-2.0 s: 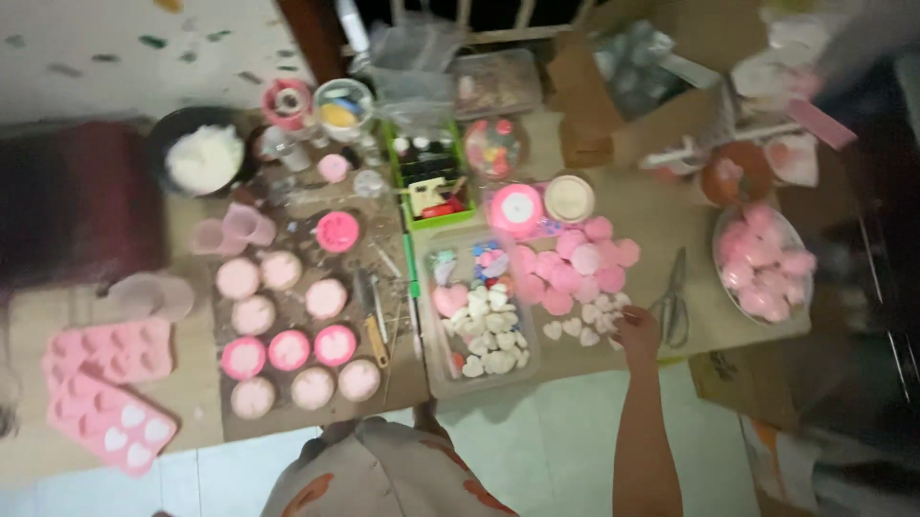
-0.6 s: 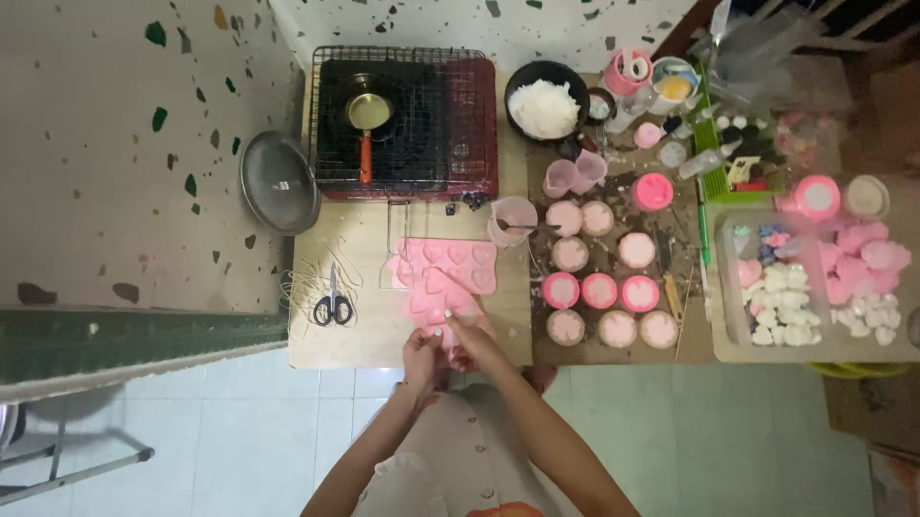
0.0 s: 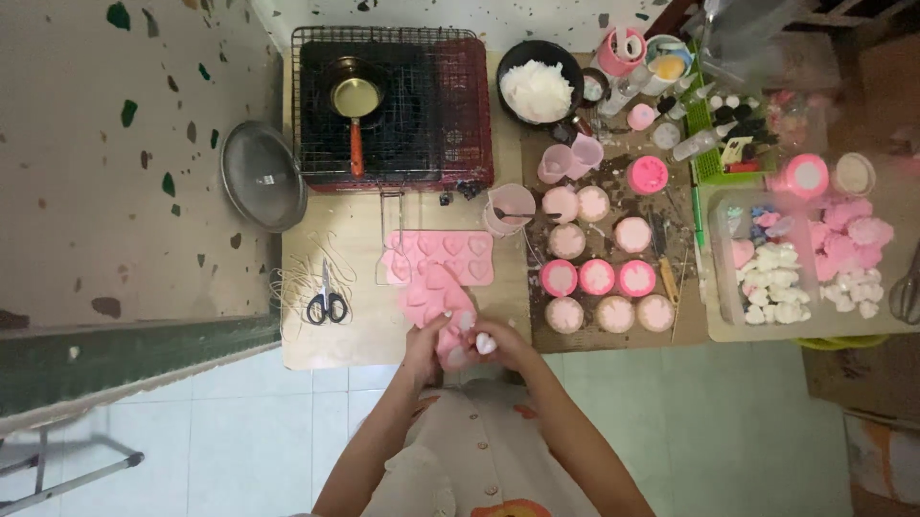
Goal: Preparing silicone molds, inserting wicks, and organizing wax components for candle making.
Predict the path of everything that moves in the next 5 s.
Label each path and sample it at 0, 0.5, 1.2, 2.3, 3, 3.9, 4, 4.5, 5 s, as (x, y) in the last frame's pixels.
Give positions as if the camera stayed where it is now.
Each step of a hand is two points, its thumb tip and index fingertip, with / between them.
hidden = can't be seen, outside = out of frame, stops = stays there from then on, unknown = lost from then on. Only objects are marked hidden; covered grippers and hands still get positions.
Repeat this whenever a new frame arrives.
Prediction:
pink silicone mold with large heart cavities: (441, 309) (445, 314) (483, 307) (773, 282) (796, 268) (907, 271) (911, 273) outside (895, 278)
white wax heart: (486, 343) (487, 344) (545, 339) hidden hidden hidden hidden hidden hidden
white wax heart: hidden hidden hidden (769, 285) (792, 269) (896, 281) (900, 283) outside (894, 295)
white wax heart: hidden hidden hidden (827, 299) (839, 280) (899, 307) (899, 309) (916, 309) (902, 311)
left hand: (443, 312)/(438, 322) (448, 320)/(453, 314) (478, 312)/(480, 310) (757, 273)/(751, 270) (782, 266)/(761, 254) (852, 288)/(830, 271) (855, 287)/(833, 268) (872, 286)/(852, 260) (862, 290)/(844, 265)
right hand: (473, 325)/(469, 337) (465, 313)/(467, 343) (542, 348)/(530, 340) (802, 294)/(824, 278) (798, 292)/(797, 285) (899, 300)/outside (904, 301)/outside (913, 301)/outside (890, 313)/(894, 275)

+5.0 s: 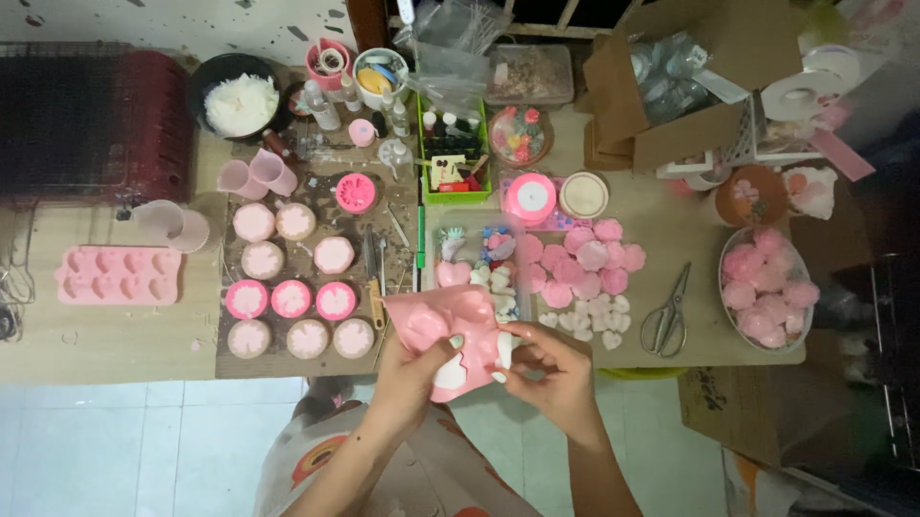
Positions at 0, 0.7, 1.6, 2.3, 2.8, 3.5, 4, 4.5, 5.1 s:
pink silicone mold with large heart cavities: (447, 335) (433, 305) (456, 321) (446, 306) (446, 310) (444, 318) (411, 309) (404, 309) (395, 344)
white wax heart: (505, 349) (570, 306) hidden hidden hidden hidden hidden hidden hidden
white wax heart: (450, 373) (435, 333) (452, 339) (468, 333) (474, 339) (541, 333) (619, 311) hidden hidden
left hand: (454, 344)/(453, 313) (406, 319)/(410, 292) (433, 327)/(434, 313) (444, 324)/(443, 321) (451, 329)/(448, 317) (431, 320)/(423, 323) (390, 315)/(388, 303) (379, 318)/(375, 303) (364, 360)/(373, 332)
right hand: (507, 370)/(508, 326) (584, 319)/(575, 294) (573, 305)/(574, 295) (460, 355)/(471, 306) (470, 357)/(481, 310) (533, 353)/(550, 319) (607, 320)/(631, 314) (611, 309)/(630, 300) (429, 324)/(426, 290)

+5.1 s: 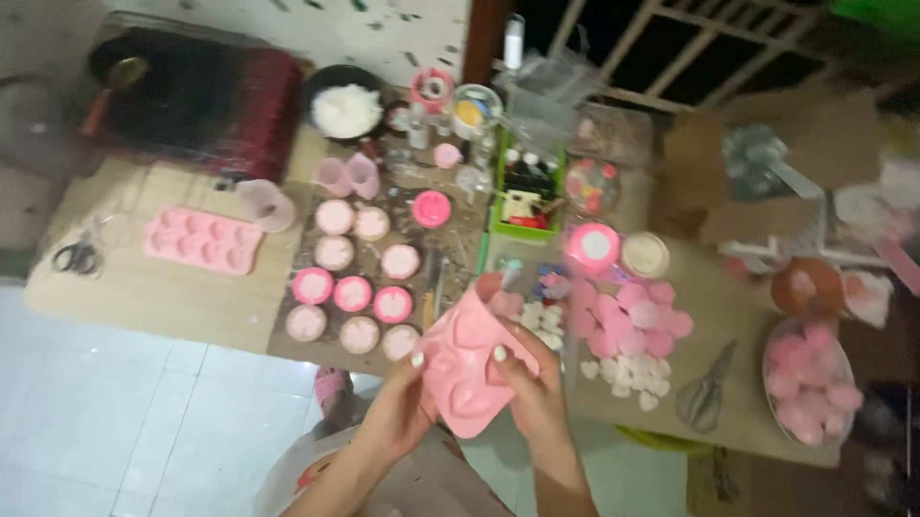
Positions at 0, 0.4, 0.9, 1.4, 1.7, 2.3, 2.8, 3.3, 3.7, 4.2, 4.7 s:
pink silicone mold with large heart cavities: (469, 359) (364, 332) (208, 238) (135, 242) (116, 253) (92, 254) (96, 254) (109, 251) (46, 255) (19, 253) (13, 257)
short thin candle wick: hidden hidden hidden hidden hidden hidden hidden (194, 269) (37, 231) (14, 226) (19, 229)
left hand: (442, 366)/(452, 342) (328, 344)/(362, 317) (189, 240)/(193, 225) (97, 236)/(122, 226) (79, 235)/(102, 221) (77, 234)/(97, 226) (83, 231)/(103, 225) (101, 236)/(117, 232) (82, 241)/(99, 226) (54, 244)/(67, 226) (45, 244)/(60, 226)
right hand: (504, 348)/(505, 316) (402, 341)/(398, 314) (335, 305)/(339, 298) (333, 303)/(340, 300) (346, 304)/(353, 302) (334, 306)/(343, 304) (336, 307)/(342, 303) (202, 268)/(203, 254) (49, 240)/(36, 223) (26, 239)/(20, 220) (30, 247)/(19, 223)

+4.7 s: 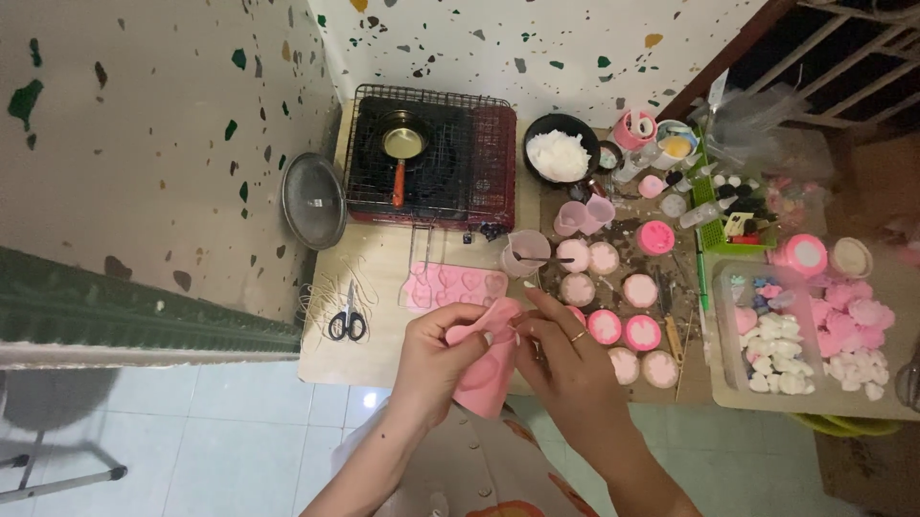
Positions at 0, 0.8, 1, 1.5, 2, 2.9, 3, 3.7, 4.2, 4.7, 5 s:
pink silicone mold with large heart cavities: (486, 356) (490, 352) (491, 350) (490, 344) (489, 340) (515, 307) (512, 312) (502, 338) (502, 332) stops
left hand: (489, 338)/(497, 319) (496, 336)/(505, 318) (497, 336)/(505, 317) (498, 335)/(504, 316) (498, 329)/(502, 313) (482, 319)/(494, 300) (487, 318)/(493, 295) (491, 323)/(500, 313) (484, 319)/(488, 310) (483, 320)/(485, 308) (488, 318)/(494, 306)
right hand: (521, 345)/(526, 324) (517, 341)/(523, 319) (519, 338)/(525, 318) (513, 334)/(520, 321) (515, 332)/(517, 314) (551, 295)/(544, 292) (546, 298)/(538, 295) (525, 323)/(532, 318) (540, 329)/(529, 319) (532, 324)/(532, 315) (528, 319)/(533, 308)

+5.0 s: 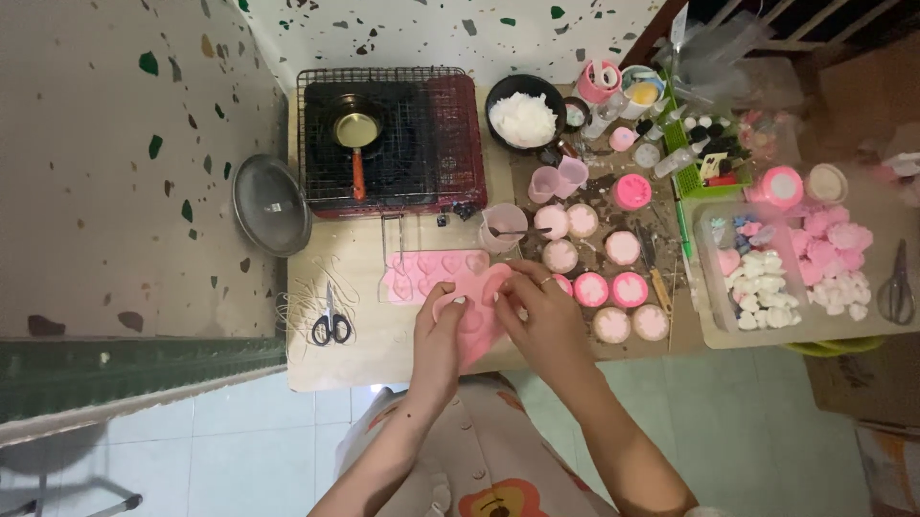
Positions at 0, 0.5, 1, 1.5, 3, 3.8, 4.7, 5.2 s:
pink silicone mold with large heart cavities: (477, 309) (462, 306) (467, 306) (471, 305) (491, 305) (494, 299) (500, 301) (501, 299)
left hand: (461, 303)/(467, 289) (429, 296)/(438, 291) (434, 301)/(443, 294) (446, 301)/(454, 295) (479, 302)/(487, 305) (478, 303)/(486, 305) (485, 301)/(494, 299) (488, 297)/(493, 296)
right hand: (500, 298)/(505, 286) (527, 331)/(529, 330) (515, 328)/(523, 335) (551, 313)/(551, 308) (500, 322)/(526, 297) (503, 322)/(529, 301) (506, 317)/(526, 295) (508, 315)/(527, 291)

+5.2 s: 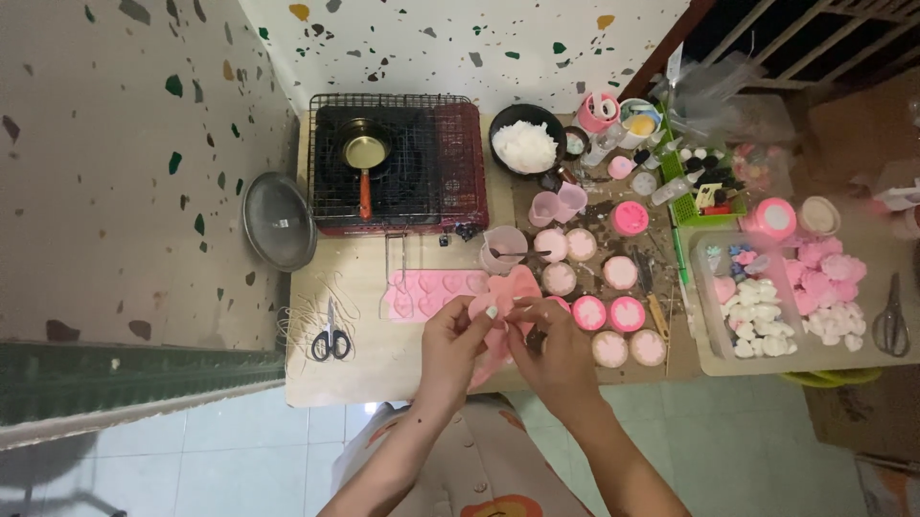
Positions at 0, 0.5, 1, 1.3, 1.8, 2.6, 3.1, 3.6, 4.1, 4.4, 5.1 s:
pink silicone mold with large heart cavities: (502, 316) (505, 315) (502, 326) (499, 316) (499, 332) (487, 332) (482, 334) (443, 331) (440, 305) (447, 308) (447, 314)
short thin candle wick: hidden hidden hidden hidden hidden hidden hidden hidden hidden (553, 327) (487, 314)
left hand: (489, 313)/(494, 312) (492, 312)/(495, 313) (487, 313)/(490, 316) (469, 310)/(469, 312) (474, 327)/(479, 297) (480, 344)/(484, 317) (448, 315)/(471, 304) (399, 309)/(426, 296) (442, 322)/(433, 291) (454, 323)/(445, 292) (457, 326)/(454, 293)
right hand: (508, 332)/(527, 309) (510, 328)/(540, 312) (508, 328)/(534, 312) (545, 318)/(564, 282) (532, 314)/(535, 309) (523, 325)/(527, 317) (540, 310)/(533, 301) (527, 364)/(527, 360) (535, 350)/(538, 343) (559, 328)/(564, 315) (497, 326)/(522, 306)

